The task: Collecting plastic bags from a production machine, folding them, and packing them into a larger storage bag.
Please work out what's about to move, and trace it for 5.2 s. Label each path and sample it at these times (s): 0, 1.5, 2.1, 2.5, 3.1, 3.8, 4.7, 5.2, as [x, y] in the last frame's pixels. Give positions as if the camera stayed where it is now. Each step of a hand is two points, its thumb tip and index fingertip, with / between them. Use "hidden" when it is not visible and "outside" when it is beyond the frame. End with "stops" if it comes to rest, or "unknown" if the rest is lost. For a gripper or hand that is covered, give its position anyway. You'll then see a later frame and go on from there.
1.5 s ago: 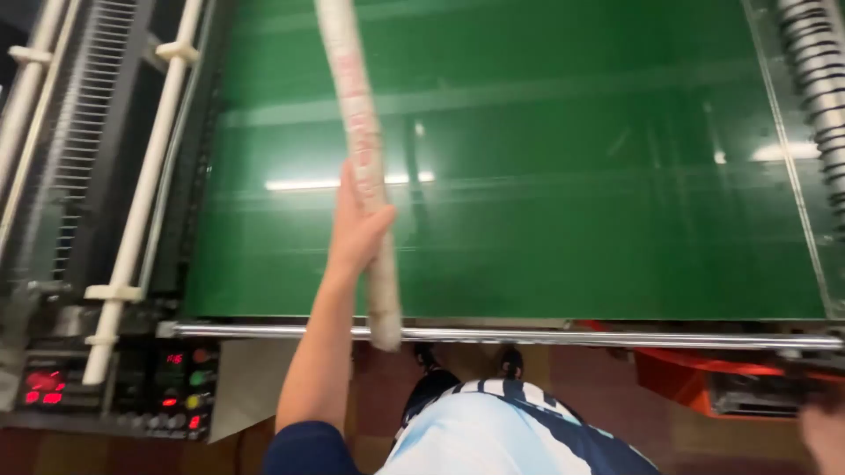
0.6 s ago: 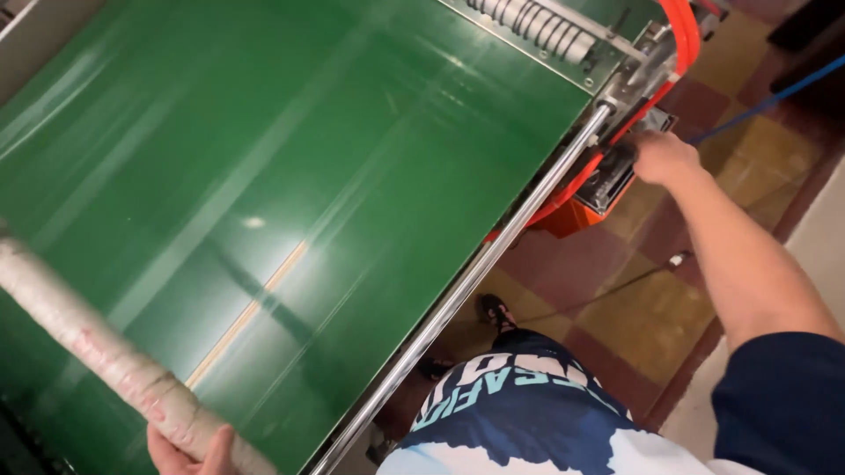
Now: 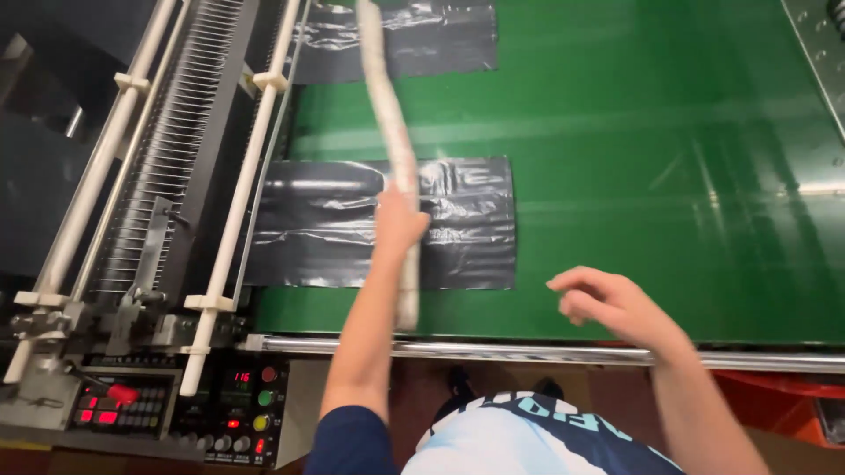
long white wrapped stick with red writing: [399, 142] [379, 140] [404, 113] [320, 119] [439, 133] [343, 149] [366, 111] [449, 132]
left hand: [418, 220]/[396, 186] [369, 212]/[357, 198] [356, 197]/[346, 180] [323, 193]/[316, 178] [397, 222]/[387, 199] [352, 198]/[334, 182] [338, 194]/[325, 181] [379, 220]/[366, 197]
right hand: [571, 294]/[552, 288] [405, 217]/[417, 177] [416, 212]/[434, 162] [374, 234]/[377, 180] [442, 206]/[458, 170] [396, 235]/[394, 192] [407, 231]/[412, 184] [450, 208]/[464, 175]

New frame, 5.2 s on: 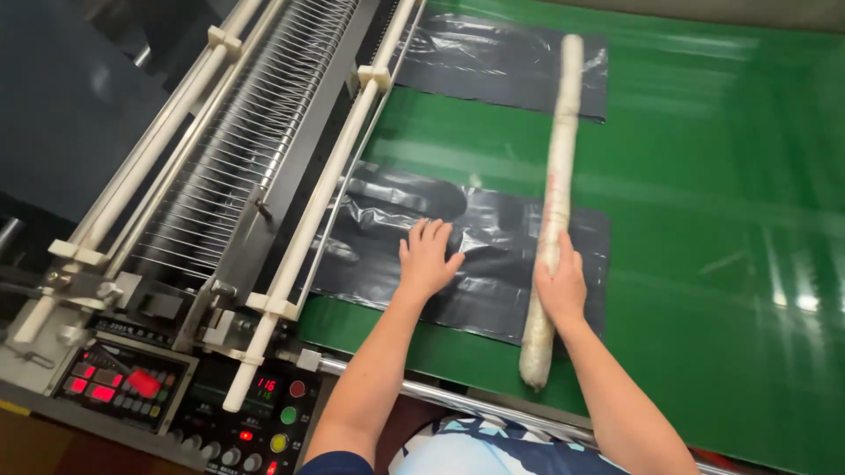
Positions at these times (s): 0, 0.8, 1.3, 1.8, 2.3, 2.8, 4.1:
long white wrapped stick with red writing: [558, 185] [449, 165] [563, 180] [462, 158] [557, 179] [509, 145] [462, 155]
left hand: [460, 257]/[449, 229] [428, 224]/[418, 202] [447, 258]/[439, 233] [431, 223]/[421, 200] [450, 256]/[440, 232] [445, 230]/[438, 208] [426, 217]/[420, 197]
right hand: [540, 263]/[562, 232] [485, 292]/[495, 242] [539, 261]/[561, 227] [488, 287]/[500, 237] [540, 257]/[562, 223] [520, 264]/[532, 221] [500, 283]/[504, 236]

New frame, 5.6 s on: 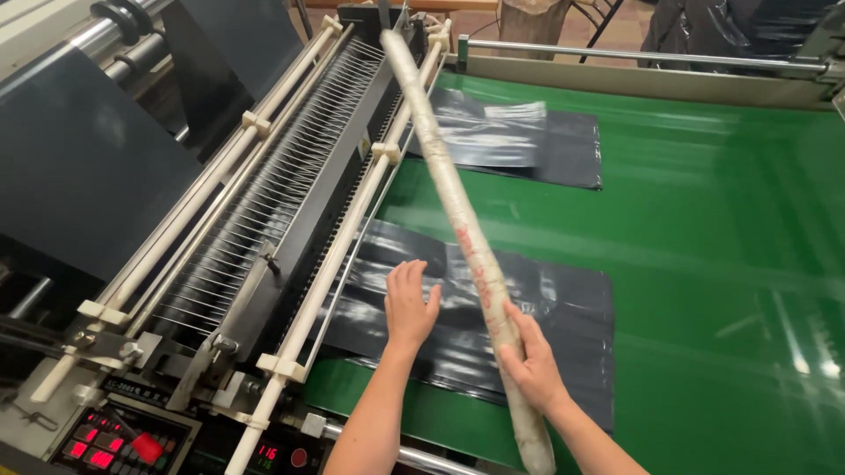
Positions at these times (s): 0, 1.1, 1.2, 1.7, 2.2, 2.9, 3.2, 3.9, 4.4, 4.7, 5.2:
long white wrapped stick with red writing: [466, 227] [455, 232] [476, 230] [557, 244] [435, 240] [534, 245] [455, 235] [549, 250] [462, 232] [454, 235] [547, 251]
left hand: [435, 288]/[425, 266] [433, 284]/[423, 265] [435, 287]/[425, 265] [454, 314]/[441, 288] [425, 281]/[412, 259] [461, 312]/[449, 285] [439, 286]/[426, 263] [460, 319]/[447, 291] [440, 284]/[428, 262] [435, 284]/[426, 265] [458, 317]/[443, 289]
right hand: [503, 347]/[506, 304] [497, 354]/[499, 308] [506, 345]/[511, 303] [541, 323]/[559, 288] [491, 366]/[490, 320] [527, 333]/[545, 292] [495, 360]/[499, 314] [541, 332]/[556, 294] [501, 357]/[505, 311] [498, 358]/[503, 313] [537, 330]/[554, 293]

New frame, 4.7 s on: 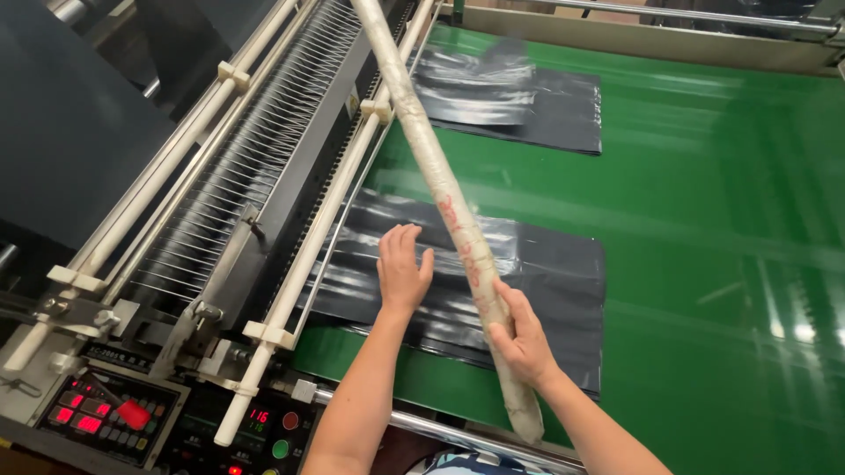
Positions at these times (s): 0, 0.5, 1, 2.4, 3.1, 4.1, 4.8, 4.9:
long white wrapped stick with red writing: [449, 201] [545, 218] [434, 207] [450, 206] [509, 208] [550, 214] [458, 201] [501, 202]
left hand: [428, 252]/[419, 232] [450, 285]/[436, 257] [425, 248]/[410, 226] [432, 251]/[415, 226] [445, 263]/[432, 235] [463, 286]/[449, 255] [437, 256]/[423, 232] [447, 266]/[434, 240]
right hand: [491, 326]/[498, 282] [531, 298]/[549, 261] [489, 334]/[488, 289] [490, 329]/[497, 281] [514, 310]/[530, 264] [534, 296]/[555, 257] [499, 321]/[504, 279] [516, 306]/[524, 268]

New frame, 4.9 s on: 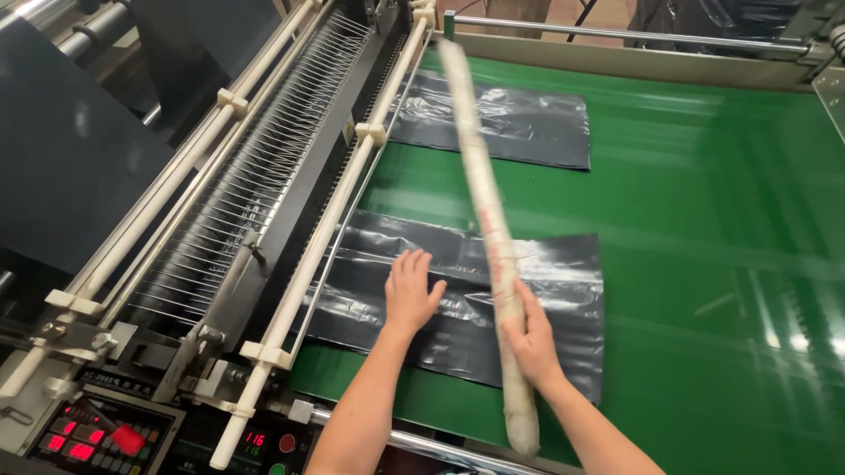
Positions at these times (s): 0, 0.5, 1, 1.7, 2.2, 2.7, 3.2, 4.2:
long white wrapped stick with red writing: [491, 218] [499, 223] [441, 219] [509, 221] [443, 215] [544, 232] [425, 222] [457, 212]
left hand: [441, 282]/[428, 257] [449, 282]/[435, 254] [424, 267]/[412, 243] [452, 283]/[441, 256] [431, 270]/[416, 241] [456, 300]/[443, 270] [422, 261]/[404, 235] [439, 271]/[424, 239]
right hand: [510, 320]/[517, 282] [510, 320]/[519, 281] [489, 340]/[492, 297] [515, 316]/[529, 277] [488, 339]/[493, 297] [530, 309]/[546, 275] [482, 351]/[482, 308] [493, 336]/[498, 294]

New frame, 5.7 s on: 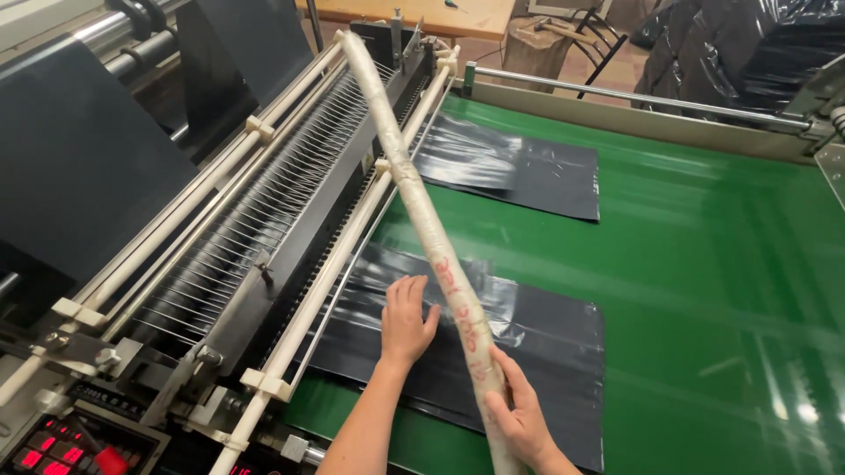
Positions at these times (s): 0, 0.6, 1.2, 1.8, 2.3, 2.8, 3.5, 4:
long white wrapped stick with red writing: [442, 261] [547, 281] [457, 257] [543, 277] [447, 263] [607, 280] [533, 255] [562, 290]
left hand: [435, 307]/[425, 280] [452, 339]/[446, 311] [434, 312]/[428, 288] [450, 336]/[442, 308] [440, 311]/[430, 287] [470, 357]/[462, 325] [473, 314]/[469, 289] [477, 363]/[466, 324]
right hand: [490, 394]/[494, 350] [531, 362]/[549, 329] [498, 389]/[500, 346] [530, 365]/[550, 328] [491, 390]/[496, 347] [580, 352]/[604, 323] [528, 372]/[550, 325] [551, 370]/[564, 337]

